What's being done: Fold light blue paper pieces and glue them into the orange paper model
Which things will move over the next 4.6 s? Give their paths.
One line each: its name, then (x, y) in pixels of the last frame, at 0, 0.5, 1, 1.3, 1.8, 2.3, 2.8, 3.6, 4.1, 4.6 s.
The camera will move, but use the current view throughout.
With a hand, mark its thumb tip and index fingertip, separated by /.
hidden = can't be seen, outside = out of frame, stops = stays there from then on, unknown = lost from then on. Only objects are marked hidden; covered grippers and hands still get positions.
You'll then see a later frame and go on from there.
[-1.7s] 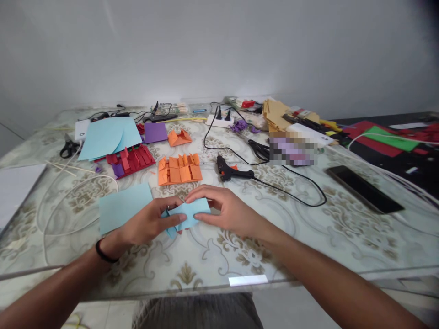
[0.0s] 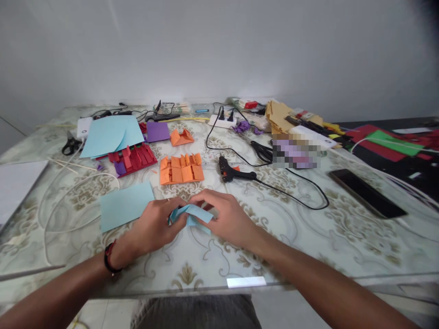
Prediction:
folded light blue paper piece: (190, 216) (190, 213) (182, 202) (179, 203) (182, 204) (181, 203) (180, 200) (184, 177) (187, 174) (194, 196)
left hand: (184, 214)/(188, 212) (183, 211)/(187, 211) (181, 198)/(180, 208) (182, 197)/(180, 211) (182, 201)/(183, 210) (183, 200)/(187, 205) (182, 198)/(184, 200) (179, 172)/(176, 175) (178, 175)/(181, 167) (182, 197)/(185, 180)
right hand: (191, 213)/(187, 207) (195, 212)/(188, 206) (194, 205)/(192, 197) (198, 203)/(186, 197) (191, 210)/(187, 207) (193, 207)/(189, 209) (187, 219)/(182, 209) (190, 171)/(185, 167) (194, 174)/(193, 161) (199, 192)/(199, 169)

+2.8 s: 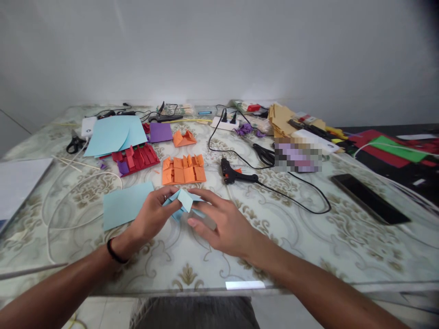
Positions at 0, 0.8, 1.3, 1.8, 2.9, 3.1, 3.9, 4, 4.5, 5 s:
folded light blue paper piece: (183, 201) (188, 178) (191, 175) (198, 197) (207, 203) (209, 205) (189, 196) (186, 197) (185, 199) (189, 202)
left hand: (185, 198)/(187, 200) (183, 173)/(180, 176) (182, 176)/(185, 168) (186, 198)/(190, 181) (185, 206)/(196, 198) (189, 208)/(203, 198) (184, 195)/(186, 186) (182, 193)/(184, 185) (175, 195)/(185, 186) (180, 198)/(191, 187)
right hand: (189, 219)/(185, 209) (194, 172)/(189, 169) (198, 175)/(197, 162) (203, 194)/(203, 171) (206, 191)/(201, 183) (209, 195)/(202, 186) (193, 206)/(194, 194) (191, 211)/(193, 193) (190, 203)/(191, 199) (198, 194)/(193, 193)

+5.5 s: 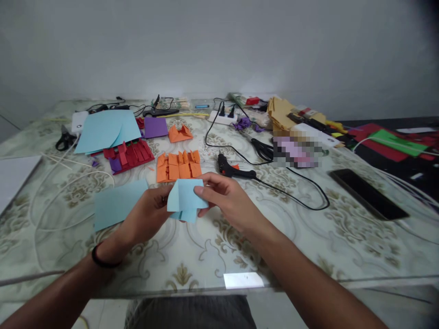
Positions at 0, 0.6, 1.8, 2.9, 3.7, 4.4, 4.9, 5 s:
folded light blue paper piece: (187, 198) (186, 201) (187, 205) (190, 208) (187, 216) (188, 209) (185, 227) (183, 227)
left hand: (191, 205)/(195, 202) (180, 189)/(177, 198) (182, 193)/(181, 200) (184, 196)/(174, 211) (186, 201)/(185, 208) (186, 208)/(185, 209) (187, 203)/(186, 210) (187, 203)/(187, 210)
right hand: (193, 188)/(193, 187) (188, 195)/(192, 191) (190, 188)/(193, 192) (195, 195)/(205, 208) (192, 200)/(195, 208) (192, 197)/(205, 210) (186, 210)/(193, 213) (185, 211)/(193, 211)

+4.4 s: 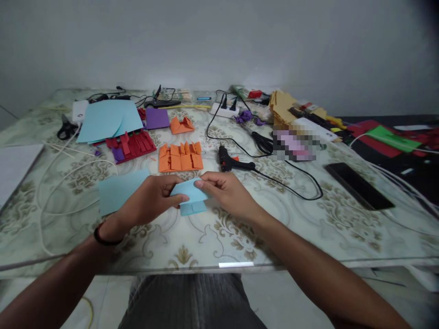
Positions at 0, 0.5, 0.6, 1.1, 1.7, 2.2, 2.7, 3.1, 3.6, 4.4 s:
folded light blue paper piece: (190, 196) (187, 211) (186, 211) (185, 212) (188, 206) (193, 204) (197, 211) (210, 189) (194, 196) (191, 180)
left hand: (188, 195)/(187, 196) (190, 189)/(189, 197) (190, 189)/(189, 196) (187, 189)/(186, 197) (190, 187)/(188, 194) (190, 189)/(188, 198) (188, 195)/(181, 206) (181, 192)/(172, 206) (190, 191)/(179, 203) (181, 182)/(190, 175)
right hand: (195, 183)/(207, 196) (189, 195)/(195, 199) (188, 196)/(195, 197) (198, 198)/(200, 196) (193, 192)/(201, 194) (194, 191)/(195, 193) (191, 193)/(193, 195) (208, 173)/(209, 176) (192, 192)/(195, 190) (204, 176)/(195, 166)

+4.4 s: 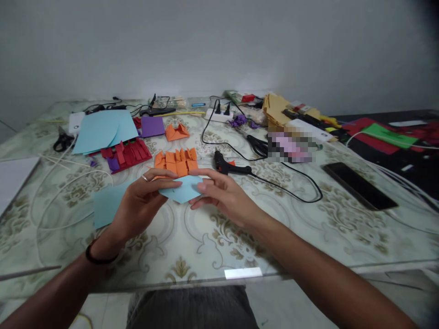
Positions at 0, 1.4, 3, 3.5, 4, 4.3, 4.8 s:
folded light blue paper piece: (184, 189) (186, 192) (180, 213) (176, 207) (183, 214) (177, 202) (183, 189)
left hand: (175, 191)/(183, 184) (187, 200)/(189, 203) (186, 202)/(178, 218) (187, 201)/(184, 213) (190, 205)/(185, 219) (187, 199)/(182, 209) (180, 193)/(172, 191)
right hand: (196, 185)/(189, 174) (190, 195)/(191, 197) (187, 204)/(193, 205) (184, 203)/(189, 203) (192, 189)/(194, 192) (189, 207)/(194, 206) (187, 205)/(191, 203)

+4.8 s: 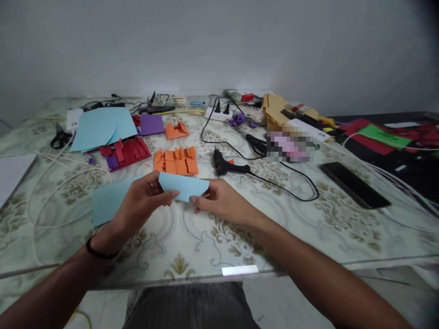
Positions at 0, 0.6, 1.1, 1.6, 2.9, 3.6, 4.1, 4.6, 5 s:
folded light blue paper piece: (183, 187) (178, 189) (163, 187) (187, 199) (179, 218) (185, 201) (189, 202) (189, 211) (191, 212)
left hand: (180, 191)/(172, 189) (186, 196)/(183, 214) (174, 192)/(172, 205) (184, 196)/(169, 211) (181, 205)/(177, 218) (182, 199)/(183, 202) (181, 194)/(175, 196) (172, 190)/(175, 194) (176, 199)/(176, 199)
right hand: (186, 203)/(191, 201) (185, 208)/(189, 208) (202, 182)/(203, 180) (186, 205)/(187, 200) (192, 208)/(191, 207) (182, 200)/(186, 196) (186, 197)/(193, 195) (195, 196)/(184, 196) (200, 197)/(189, 206)

